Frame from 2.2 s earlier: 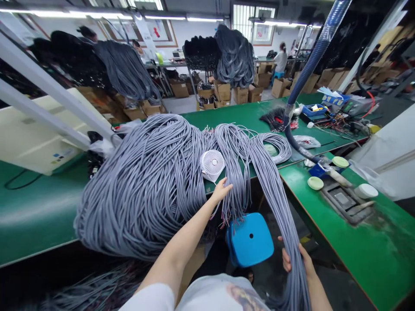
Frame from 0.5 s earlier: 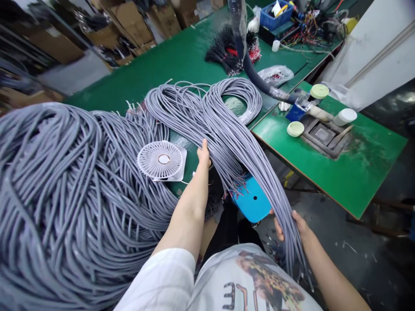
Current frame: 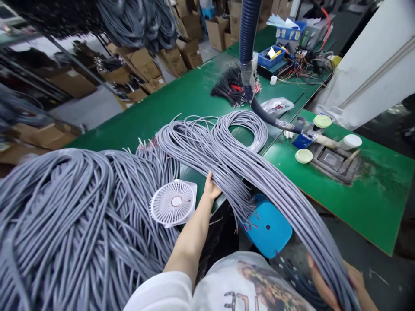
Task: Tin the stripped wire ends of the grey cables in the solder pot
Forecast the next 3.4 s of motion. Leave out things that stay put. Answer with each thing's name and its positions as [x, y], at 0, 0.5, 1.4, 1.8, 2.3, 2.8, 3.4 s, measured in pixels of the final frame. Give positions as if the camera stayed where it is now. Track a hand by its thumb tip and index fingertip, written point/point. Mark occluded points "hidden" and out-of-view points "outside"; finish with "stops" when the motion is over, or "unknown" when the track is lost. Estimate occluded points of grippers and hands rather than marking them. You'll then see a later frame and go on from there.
long bundle of grey cables: [227, 149] [224, 145] [241, 149] [244, 149] [246, 149] [221, 141] [219, 143]
left hand: [211, 171]/[226, 173] [217, 170]/[230, 170] [204, 183]/[217, 181] [203, 183]/[216, 181] [201, 183]/[215, 181] [206, 178]/[223, 176] [227, 176]/[229, 172]

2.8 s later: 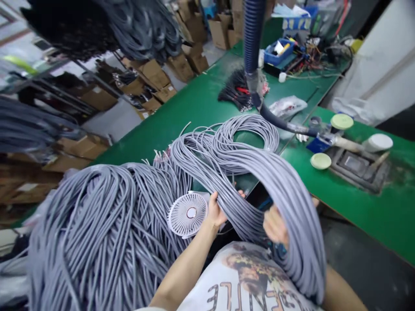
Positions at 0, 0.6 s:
left hand: [218, 191]/[235, 188] [238, 191]/[240, 186]
right hand: [268, 201]/[251, 202] [233, 215]/[235, 181]

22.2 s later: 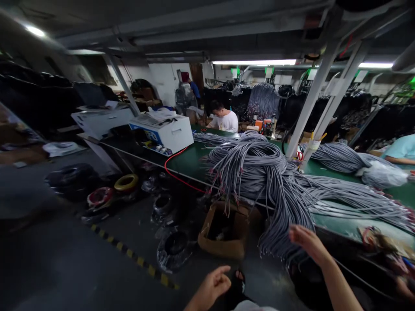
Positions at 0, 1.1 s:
left hand: [230, 282]/[233, 269] [237, 133]/[234, 136]
right hand: [297, 229]/[290, 227] [245, 133]/[241, 138]

